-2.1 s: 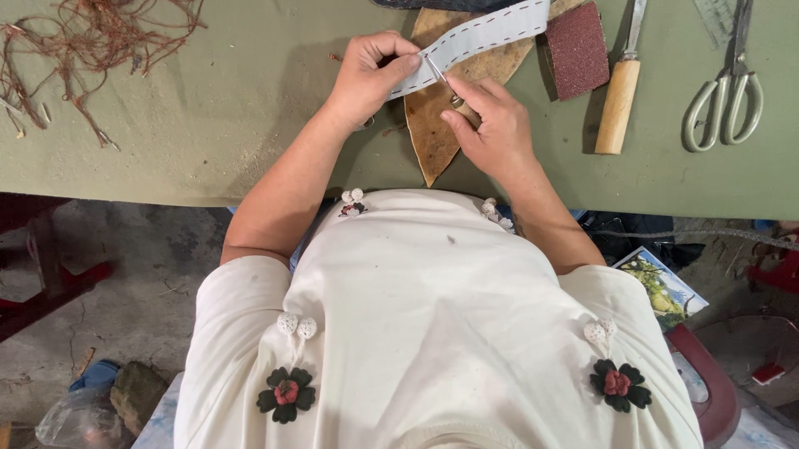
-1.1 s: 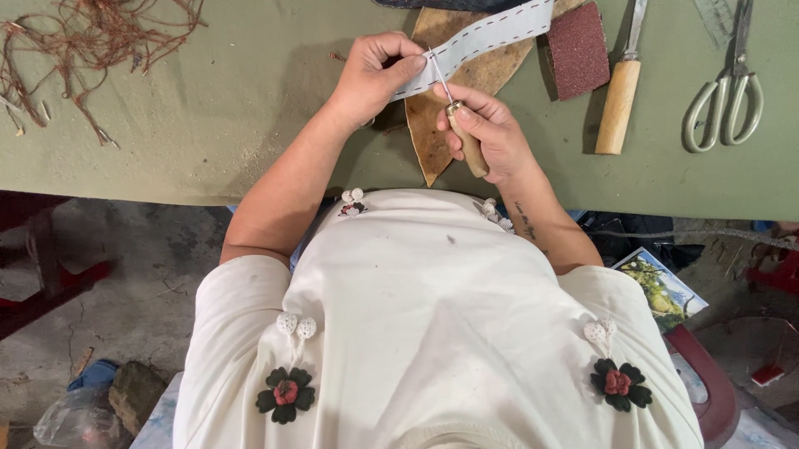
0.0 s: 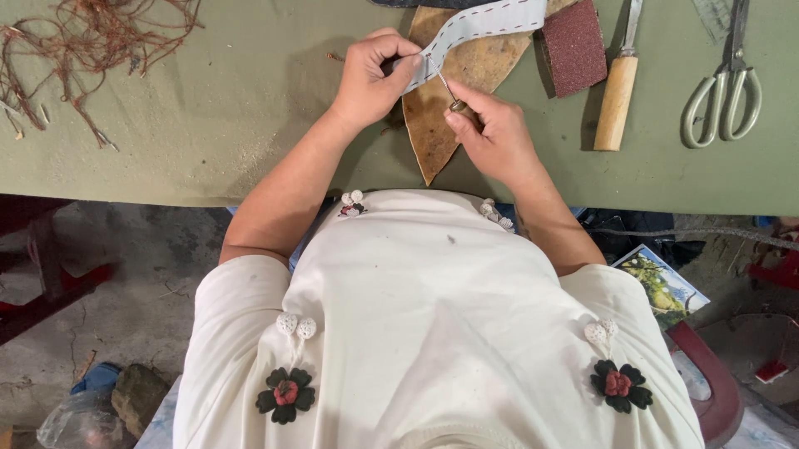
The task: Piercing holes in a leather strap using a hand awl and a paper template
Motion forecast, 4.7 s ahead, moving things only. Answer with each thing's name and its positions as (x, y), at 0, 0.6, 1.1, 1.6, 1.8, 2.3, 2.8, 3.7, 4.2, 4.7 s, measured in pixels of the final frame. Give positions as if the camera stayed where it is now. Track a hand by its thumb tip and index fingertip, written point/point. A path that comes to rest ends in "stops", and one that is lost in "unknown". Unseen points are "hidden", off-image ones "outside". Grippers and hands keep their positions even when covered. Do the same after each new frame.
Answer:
black leather strap with white dashed template: (452, 32) (453, 34) (452, 36) (458, 48) (458, 47) (466, 57) (463, 65) (454, 47) (444, 42) (449, 51)
right hand: (452, 117)/(449, 83) (452, 118)/(446, 90) (452, 115)/(451, 82) (454, 112)/(440, 89) (452, 110)/(443, 84) (451, 107)/(440, 95) (457, 104)/(438, 95) (449, 112)/(443, 81) (452, 119)/(440, 85) (449, 116)/(443, 89)

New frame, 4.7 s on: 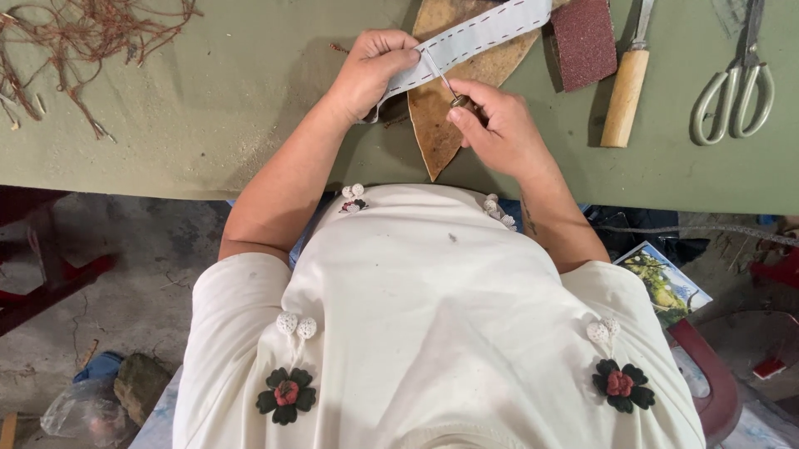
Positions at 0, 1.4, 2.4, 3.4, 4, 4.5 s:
wooden-handled awl: (461, 102) (463, 104) (541, 67) (473, 82) (482, 90) (494, 87)
black leather strap with white dashed template: (457, 45) (461, 50) (458, 45) (445, 11) (466, 44) (473, 59)
left hand: (419, 55)/(424, 67) (425, 63)/(428, 76) (429, 62)/(424, 77) (428, 48)/(432, 45) (442, 65)/(454, 43) (454, 80)/(474, 75)
right hand: (456, 112)/(449, 84) (456, 114)/(449, 89) (541, 60)/(535, 37) (443, 77)/(460, 28) (452, 95)/(458, 47) (459, 98)/(477, 27)

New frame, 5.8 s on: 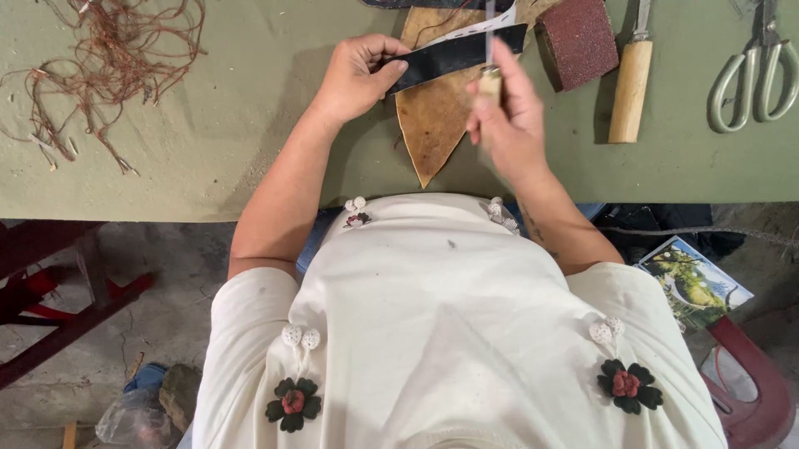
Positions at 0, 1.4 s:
wooden-handled awl: (489, 80) (437, 110)
right hand: (479, 95)/(498, 44) (438, 122)/(428, 85)

